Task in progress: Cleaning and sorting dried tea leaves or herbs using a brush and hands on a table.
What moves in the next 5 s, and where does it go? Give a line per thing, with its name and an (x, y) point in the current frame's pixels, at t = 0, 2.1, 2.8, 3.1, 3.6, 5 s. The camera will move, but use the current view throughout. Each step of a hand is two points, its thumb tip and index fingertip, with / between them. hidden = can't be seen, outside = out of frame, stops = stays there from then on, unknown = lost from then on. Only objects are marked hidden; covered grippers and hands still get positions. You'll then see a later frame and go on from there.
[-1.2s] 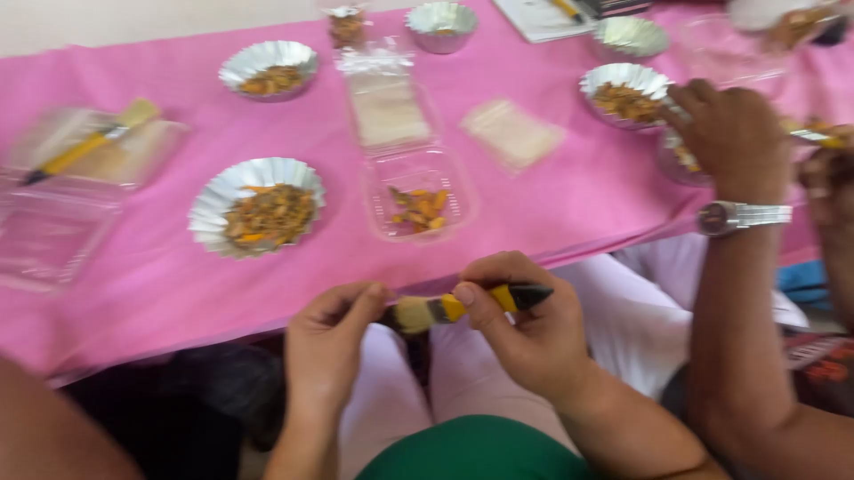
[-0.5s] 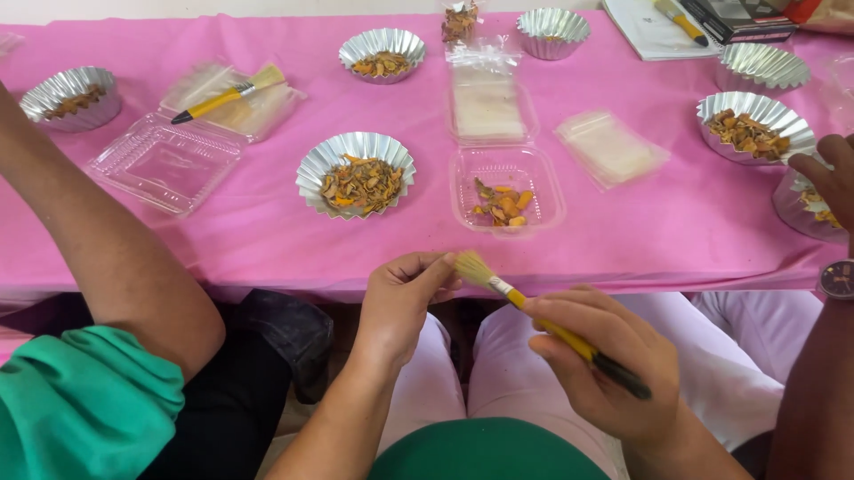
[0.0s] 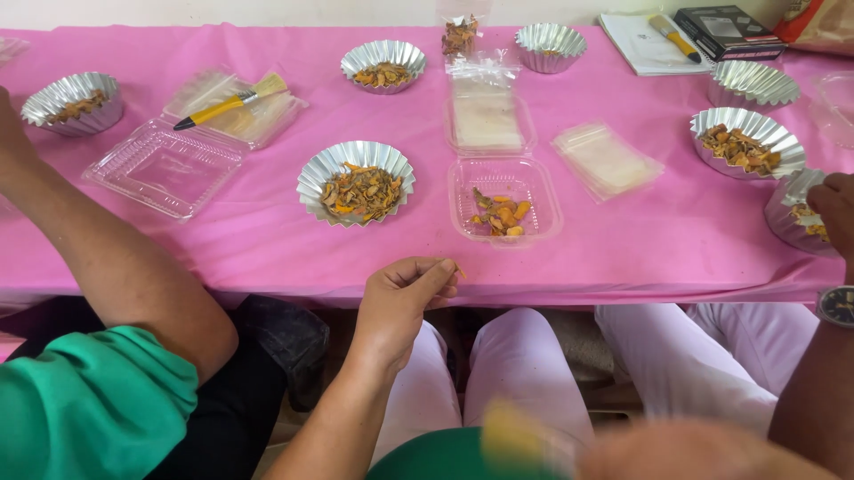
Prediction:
yellow-handled brush with black tip: (574, 456) (667, 413) (574, 334) (552, 327) (564, 322) (516, 310)
thin dried orange herb piece: (456, 273) (451, 261) (453, 271) (434, 270) (442, 258) (434, 249)
left hand: (450, 263)/(455, 272) (442, 256)/(451, 261) (443, 263)/(453, 269) (428, 266)/(438, 266) (432, 258)/(444, 265) (437, 267)/(445, 258)
right hand: (810, 197)/(827, 210) (733, 433)/(716, 400) (612, 388)/(600, 343) (588, 343)/(565, 328) (812, 168)/(794, 201) (643, 282)/(629, 262)

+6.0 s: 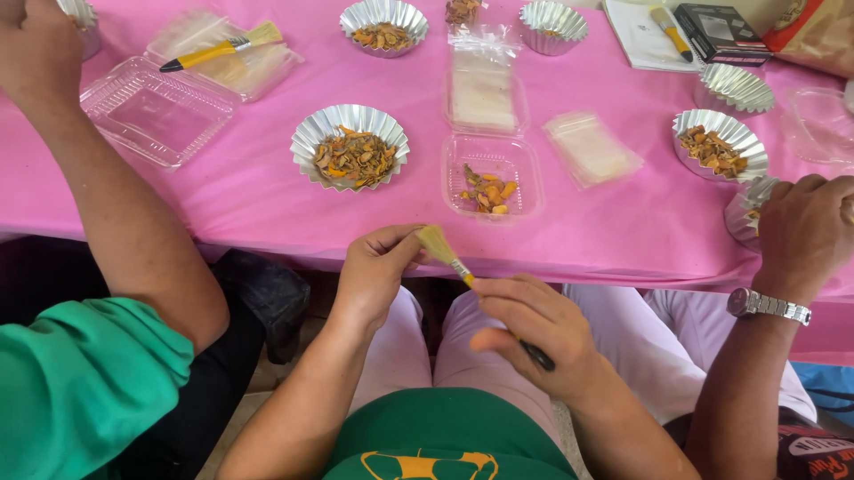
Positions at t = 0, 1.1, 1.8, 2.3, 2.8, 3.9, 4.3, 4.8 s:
yellow-handled brush with black tip: (480, 292) (491, 280) (505, 281) (493, 269) (590, 302) (545, 280) (603, 270) (646, 286)
thin dried orange herb piece: (420, 235) (427, 221) (458, 239) (458, 233) (445, 227) (444, 222) (467, 211) hidden
left hand: (421, 236)/(434, 230) (426, 219)/(433, 214) (456, 237)/(462, 231) (455, 237)/(458, 226) (443, 230)/(447, 228) (440, 228)/(445, 229) (462, 219)/(464, 228) (450, 151)/(449, 166)
right hand: (478, 347)/(486, 314) (491, 302)/(490, 296) (461, 246)/(464, 237) (460, 240)/(463, 239) (651, 308)/(590, 256) (587, 283)/(554, 279) (664, 289)/(626, 277) (720, 297)/(676, 286)

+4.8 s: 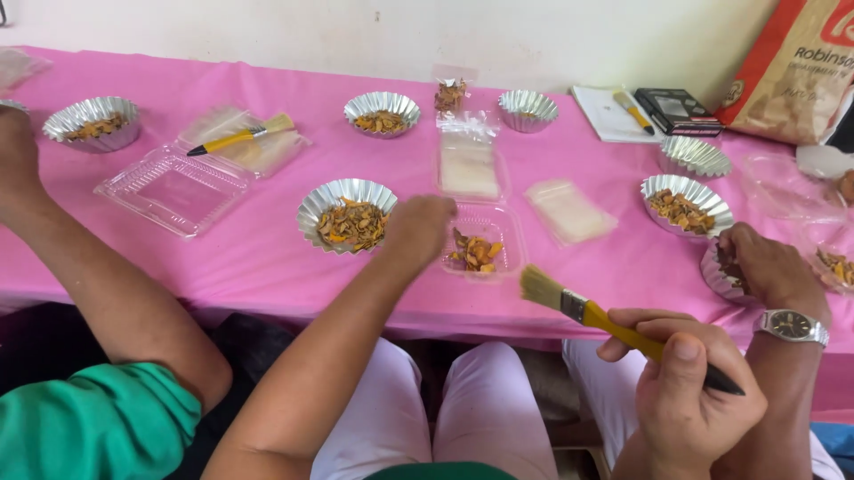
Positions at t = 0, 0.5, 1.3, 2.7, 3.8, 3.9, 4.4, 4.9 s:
yellow-handled brush with black tip: (621, 329) (601, 326) (529, 294) (485, 279) (486, 275) (477, 272) (451, 309) (458, 308)
flat dried orange herb slice: hidden hidden hidden (421, 232) (421, 231) (416, 233) (442, 248) (454, 262)
left hand: (443, 213)/(443, 225) (349, 218)/(353, 222) (354, 200)/(363, 200) (415, 241)/(401, 206) (414, 237)/(398, 202) (414, 237)/(397, 201) (429, 244)/(415, 212) (450, 272)/(450, 252)
right hand: (684, 336)/(648, 329) (653, 326)/(621, 326) (556, 302)/(544, 297) (486, 291)/(483, 284) (496, 292)/(488, 284) (490, 287)/(481, 282) (464, 253)/(448, 263) (461, 268)/(460, 263)

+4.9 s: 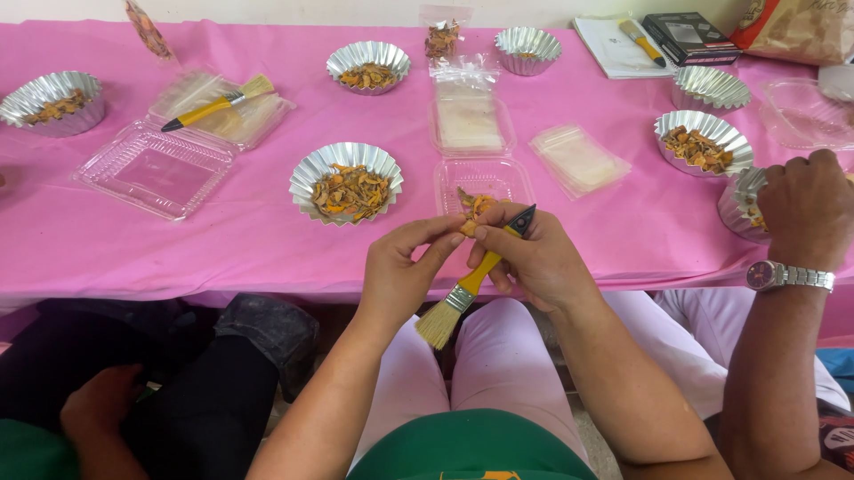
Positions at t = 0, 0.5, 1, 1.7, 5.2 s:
yellow-handled brush with black tip: (476, 276) (566, 229) (533, 229) (550, 222) hidden
flat dried orange herb slice: (468, 228) (442, 210) (445, 213) (452, 221) (460, 238)
left hand: (465, 239)/(463, 218) (439, 220)/(439, 213) (438, 221)/(439, 214) (444, 226)/(444, 221) (452, 246)/(457, 253)
right hand: (477, 234)/(475, 229) (599, 252)/(588, 228) (548, 251)/(546, 230) (564, 255)/(568, 230) (754, 184)/(742, 199)

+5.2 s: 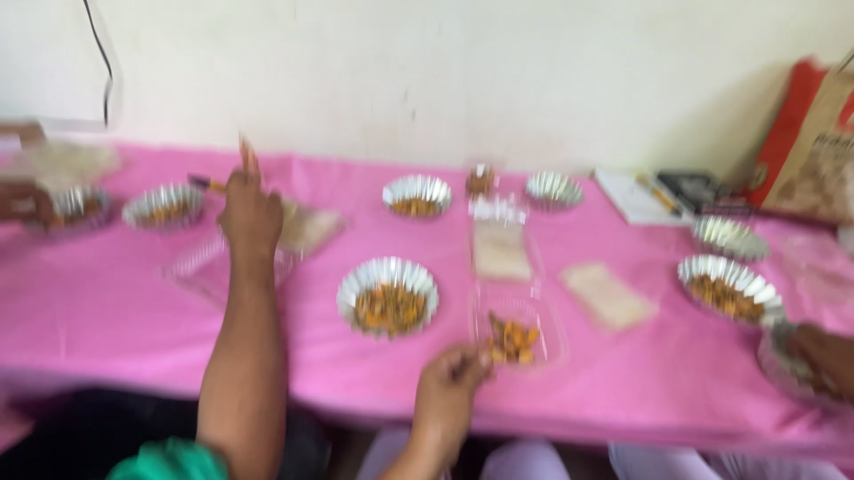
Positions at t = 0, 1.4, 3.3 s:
left hand: (486, 362)/(491, 370) (491, 353)/(498, 350) (98, 212)/(117, 255)
right hand: (789, 331)/(781, 345) (813, 347)/(813, 346) (748, 352)/(761, 341)

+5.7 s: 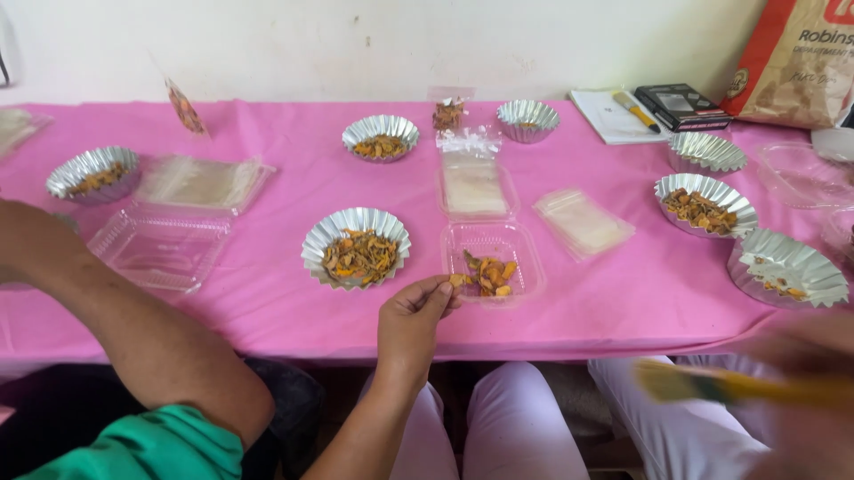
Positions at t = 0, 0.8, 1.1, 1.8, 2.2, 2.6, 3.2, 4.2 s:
yellow-handled brush with black tip: (761, 389) (557, 284) (572, 268) (619, 278) (609, 282) (615, 288) (618, 290) (613, 305)
left hand: (447, 290)/(450, 278) outside (454, 286)/(459, 279) (392, 240)/(408, 228) (340, 231)/(344, 238) (333, 246)/(340, 246) (329, 247)/(331, 243) (350, 250)/(355, 230)
right hand: (743, 352)/(710, 314) (566, 285)/(556, 274) (578, 280)/(575, 268) (637, 279)/(630, 276) (624, 282)/(621, 279) (633, 288)/(629, 282) (634, 291)/(631, 286) (626, 306)/(613, 293)

